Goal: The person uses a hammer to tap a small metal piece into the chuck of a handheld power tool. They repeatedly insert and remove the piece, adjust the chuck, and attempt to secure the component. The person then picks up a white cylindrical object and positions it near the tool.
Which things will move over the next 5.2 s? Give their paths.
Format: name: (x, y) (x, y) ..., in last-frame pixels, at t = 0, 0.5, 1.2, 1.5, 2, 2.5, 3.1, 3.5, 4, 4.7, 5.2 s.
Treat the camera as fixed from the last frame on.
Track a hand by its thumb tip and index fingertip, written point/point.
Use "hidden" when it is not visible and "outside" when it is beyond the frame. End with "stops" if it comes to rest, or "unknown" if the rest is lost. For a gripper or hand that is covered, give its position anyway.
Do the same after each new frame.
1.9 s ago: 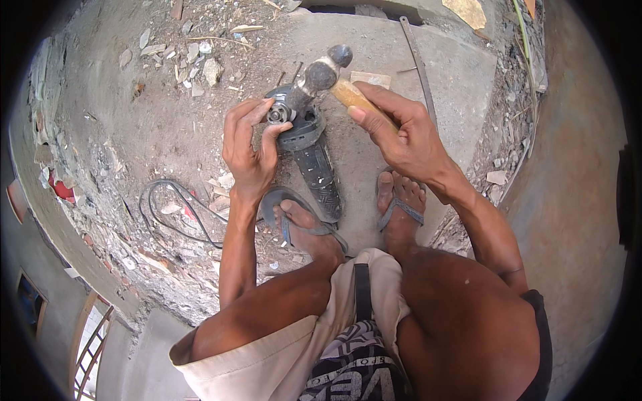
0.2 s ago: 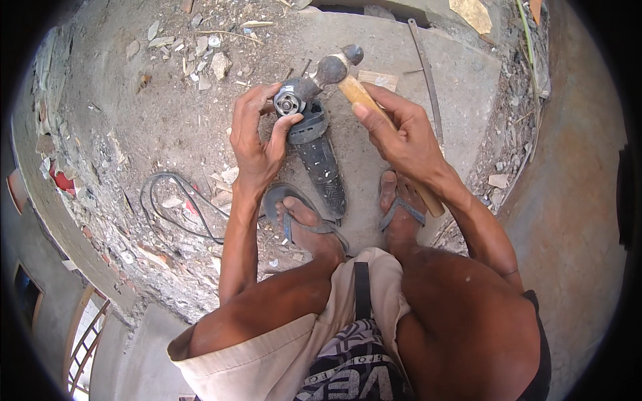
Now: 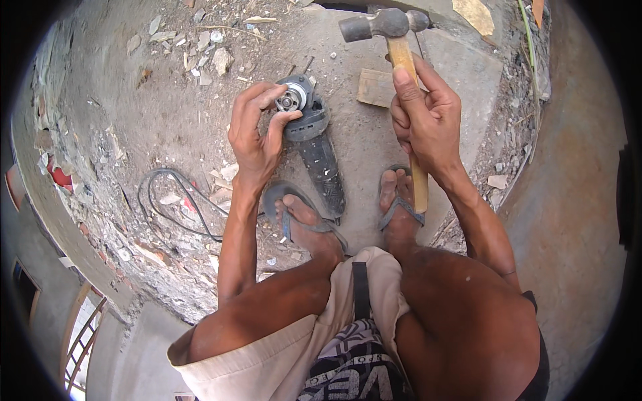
ball-peen hammer with wooden handle: (403, 72) (359, 95) (453, 81) stops
dark grey corded angle grinder: (314, 142) (312, 145) (331, 134) (355, 128) (355, 131) (361, 132) (363, 133) (360, 134) (348, 140) (329, 135) (333, 136)
left hand: (285, 109)/(282, 87) (291, 109)/(285, 88) (361, 119)/(305, 80) (379, 120)/(332, 81) (377, 124)/(336, 91) (379, 126)/(339, 89) (378, 126)/(339, 89) (376, 126)/(338, 90) (368, 129)/(328, 94) (353, 122)/(312, 95) (356, 122)/(313, 94)
right hand: (384, 87)/(375, 79) (364, 104)/(361, 92) (407, 86)/(423, 68) (374, 106)/(385, 88) (389, 103)/(391, 89) (390, 103)/(393, 91) (391, 106)/(398, 95) (388, 108)/(396, 93) (379, 109)/(388, 97) (356, 104)/(371, 92) (356, 102)/(357, 92)

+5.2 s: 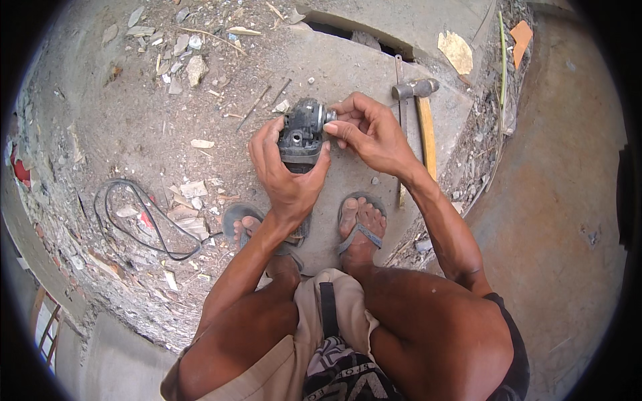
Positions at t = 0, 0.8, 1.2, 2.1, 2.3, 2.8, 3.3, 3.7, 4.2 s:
right hand: (326, 130)/(327, 119) (332, 114)/(329, 118) (331, 108)/(334, 124) (329, 115)/(332, 115) (329, 115)/(330, 114) (331, 104)/(333, 123) (328, 109)/(336, 133) (330, 102)/(337, 133) (329, 102)/(333, 131)

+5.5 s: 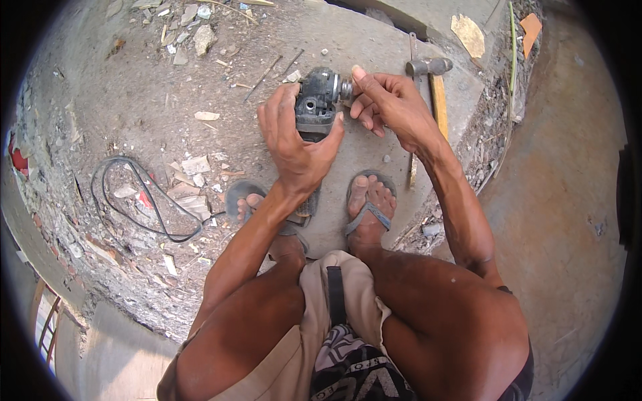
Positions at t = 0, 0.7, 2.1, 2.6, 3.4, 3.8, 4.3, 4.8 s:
right hand: (353, 72)/(350, 98) (342, 80)/(349, 105) (347, 83)/(346, 107) (347, 71)/(346, 104) (341, 100)/(339, 92) (346, 100)/(354, 93) (344, 108)/(347, 90) (368, 107)/(373, 79)

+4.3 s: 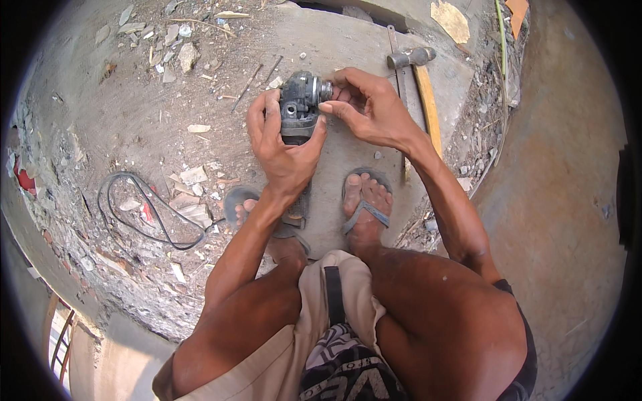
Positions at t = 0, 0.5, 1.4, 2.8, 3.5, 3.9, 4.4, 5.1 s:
long steel nail: (247, 87) (247, 87) (247, 87) (334, 59) (333, 59) (333, 57) (334, 58) (327, 60)
right hand: (327, 109)/(330, 91) (350, 105)/(354, 78) (266, 71)/(264, 67) (319, 33)/(326, 48) (321, 30)/(324, 41) (314, 33)/(324, 46) (316, 31)/(323, 47) (309, 30)/(314, 42)

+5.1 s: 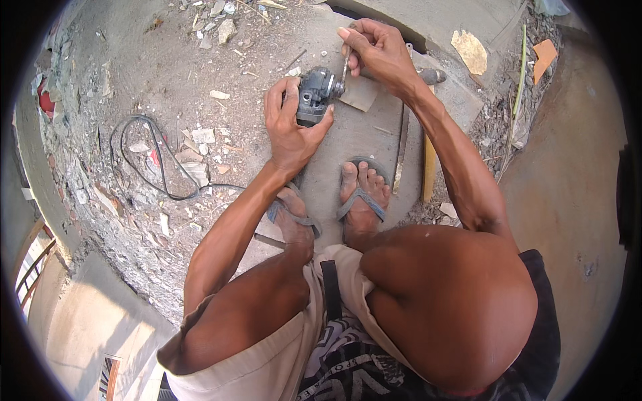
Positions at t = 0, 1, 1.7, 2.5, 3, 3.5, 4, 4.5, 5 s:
ball-peen hammer with wooden handle: (429, 140) (429, 140) (429, 140) (440, 45) (418, 25) (431, 17) (441, 95) (439, 103) (439, 103)
long steel nail: (346, 62) (357, 69) (363, 61) (363, 60) (364, 60) (363, 62) (324, 51) (302, 62) (306, 67)
left hand: (329, 109)/(302, 79) (357, 71)/(352, 61) (370, 69)/(360, 73) (369, 71)/(358, 75) (371, 72)/(361, 76) (370, 70)/(362, 77) (325, 34)/(325, 41) (301, 48)/(304, 51) (307, 55)/(309, 57)
right hand: (338, 33)/(340, 45) (358, 40)/(355, 51) (375, 43)/(380, 49) (438, 61)/(440, 47) (424, 33)/(419, 14) (433, 33)/(431, 14) (436, 104)/(448, 91) (346, 105)/(355, 86) (340, 107)/(349, 86)

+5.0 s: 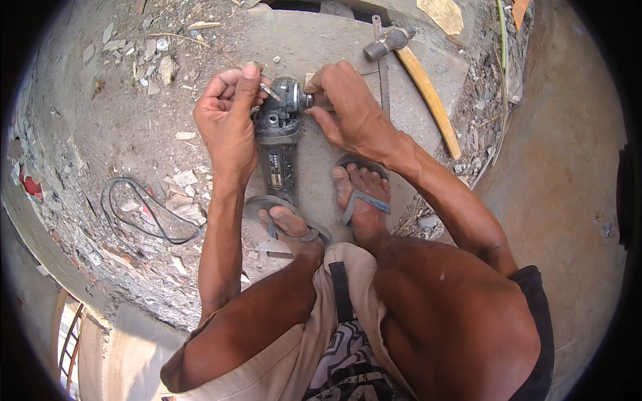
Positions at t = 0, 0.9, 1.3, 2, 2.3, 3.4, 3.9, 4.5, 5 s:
long steel nail: (257, 82) (263, 76) (266, 62) (259, 62) (262, 76) (263, 72) (263, 72) (290, 61) (292, 69)
left hand: (252, 71)/(256, 71) (268, 65)/(268, 74) (279, 62)/(278, 64) (272, 64)/(271, 62) (265, 66)/(262, 63) (273, 69)/(270, 66) (273, 71)/(271, 67) (299, 65)/(295, 60) (299, 78)/(298, 71)

